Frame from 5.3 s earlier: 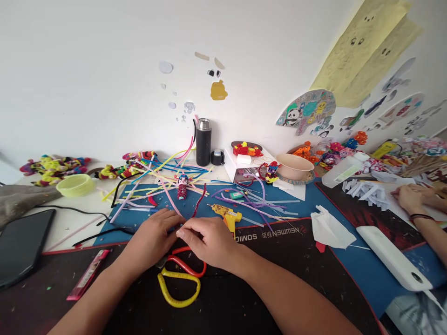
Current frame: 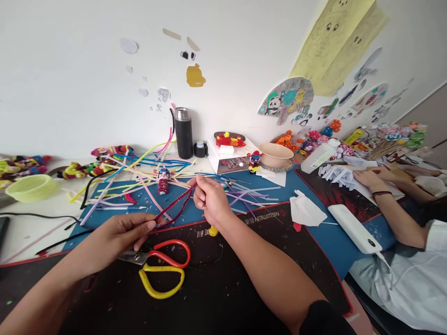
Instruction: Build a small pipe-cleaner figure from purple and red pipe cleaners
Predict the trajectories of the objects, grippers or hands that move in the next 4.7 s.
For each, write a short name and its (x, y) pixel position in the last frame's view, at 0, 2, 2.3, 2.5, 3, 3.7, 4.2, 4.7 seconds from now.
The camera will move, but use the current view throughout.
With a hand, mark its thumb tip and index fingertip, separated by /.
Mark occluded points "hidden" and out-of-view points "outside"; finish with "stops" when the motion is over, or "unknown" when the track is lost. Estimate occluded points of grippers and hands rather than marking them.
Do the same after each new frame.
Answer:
dark red pipe cleaner: (178, 199) (166, 207) (164, 199) (166, 201) (160, 197) (157, 197) (155, 218) (159, 210)
right hand: (196, 171)/(190, 186) (173, 190)/(177, 211) (180, 181)/(185, 205) (186, 177)/(190, 199) (180, 181)/(188, 203) (185, 180)/(189, 202) (175, 191)/(184, 211) (172, 193)/(176, 209)

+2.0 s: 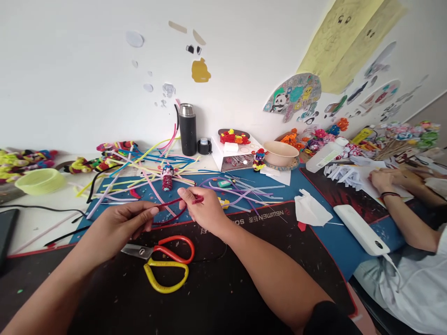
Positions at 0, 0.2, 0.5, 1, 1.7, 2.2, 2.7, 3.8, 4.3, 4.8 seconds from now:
dark red pipe cleaner: (170, 203) (168, 195) (171, 197) (165, 193) (161, 193) (159, 214) (163, 206) (172, 206) (187, 214) (192, 207)
left hand: (162, 211)/(153, 224) (147, 204)/(139, 216) (150, 204)/(137, 222) (121, 196)/(120, 199) (101, 196)/(109, 197) (123, 189)/(131, 195) (160, 216)/(162, 209) (155, 224)/(153, 222) (178, 243)/(170, 253) (175, 232)/(175, 237)
right hand: (178, 186)/(181, 208) (185, 178)/(189, 202) (190, 174)/(194, 196) (185, 177)/(192, 200) (189, 176)/(193, 199) (180, 187)/(187, 207) (177, 189)/(180, 206) (185, 177)/(192, 198) (196, 168)/(204, 190) (221, 158)/(219, 183)

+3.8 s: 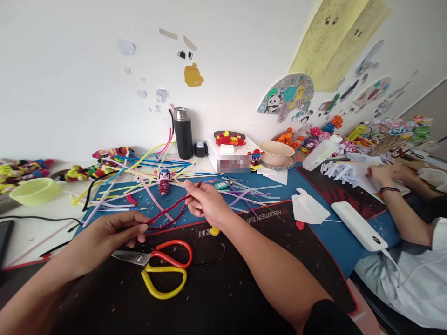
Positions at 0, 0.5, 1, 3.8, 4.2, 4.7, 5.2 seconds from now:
dark red pipe cleaner: (168, 210) (183, 218) (188, 210) (183, 208) (181, 209) (161, 229) (161, 229)
purple pipe cleaner: (234, 189) (234, 189) (234, 189) (234, 189) (234, 189) (209, 184) (218, 162)
left hand: (151, 229)/(150, 227) (174, 247)/(167, 258) (171, 236)/(172, 241) (159, 215)/(160, 214) (162, 216)/(162, 219) (163, 217)/(164, 217) (164, 217)/(167, 216)
right hand: (180, 180)/(188, 201) (190, 171)/(200, 193) (216, 160)/(215, 185) (192, 175)/(191, 195) (212, 174)/(213, 181) (211, 183)/(211, 180) (213, 155)/(215, 158)

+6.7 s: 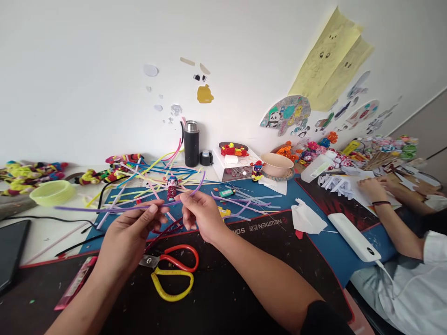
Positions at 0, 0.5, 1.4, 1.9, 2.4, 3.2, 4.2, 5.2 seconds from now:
purple pipe cleaner: (161, 205) (187, 207) (183, 225) (172, 233) (166, 229) (157, 211) stops
left hand: (163, 207)/(164, 204) (170, 210)/(171, 207) (160, 207)/(161, 206) (164, 210)/(161, 212) (163, 211)/(161, 209) (151, 202)/(145, 205) (152, 201)/(143, 203) (152, 201)/(142, 202)
right hand: (182, 191)/(177, 199) (190, 193)/(185, 206) (186, 199)/(187, 222) (174, 215)/(180, 238) (165, 224)/(178, 244) (161, 229)/(166, 225) (168, 221)/(168, 229) (167, 222)/(165, 231)

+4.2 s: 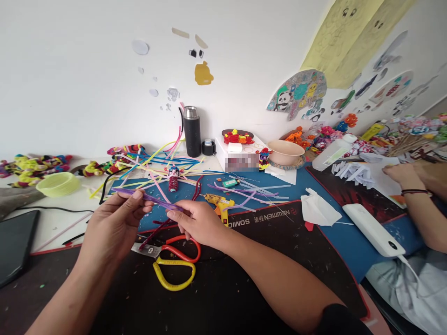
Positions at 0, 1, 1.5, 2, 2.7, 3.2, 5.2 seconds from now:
purple pipe cleaner: (152, 199) (148, 199) (149, 200) (147, 200) (149, 200) (155, 203) (160, 223)
left hand: (148, 193)/(139, 195) (148, 192)/(138, 194) (146, 190)/(135, 194) (140, 191)/(134, 194) (140, 197)/(138, 198) (152, 199)/(151, 202) unknown
right hand: (167, 213)/(169, 220) (165, 214)/(166, 223) (167, 211)/(163, 220) (169, 213)/(163, 219) (175, 202)/(168, 214) (169, 209)/(172, 220) (154, 226)/(156, 228)

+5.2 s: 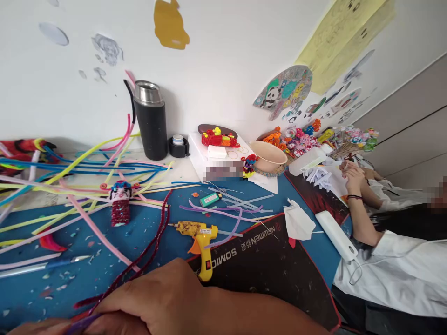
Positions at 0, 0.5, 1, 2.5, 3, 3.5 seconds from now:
purple pipe cleaner: (84, 323) outside (283, 237) (293, 226) (289, 225) (300, 225)
right hand: outside/(75, 331) outside/(87, 321) (287, 258)/(265, 268) (301, 238)/(293, 242) (298, 234)/(290, 239) (307, 235)/(297, 240)

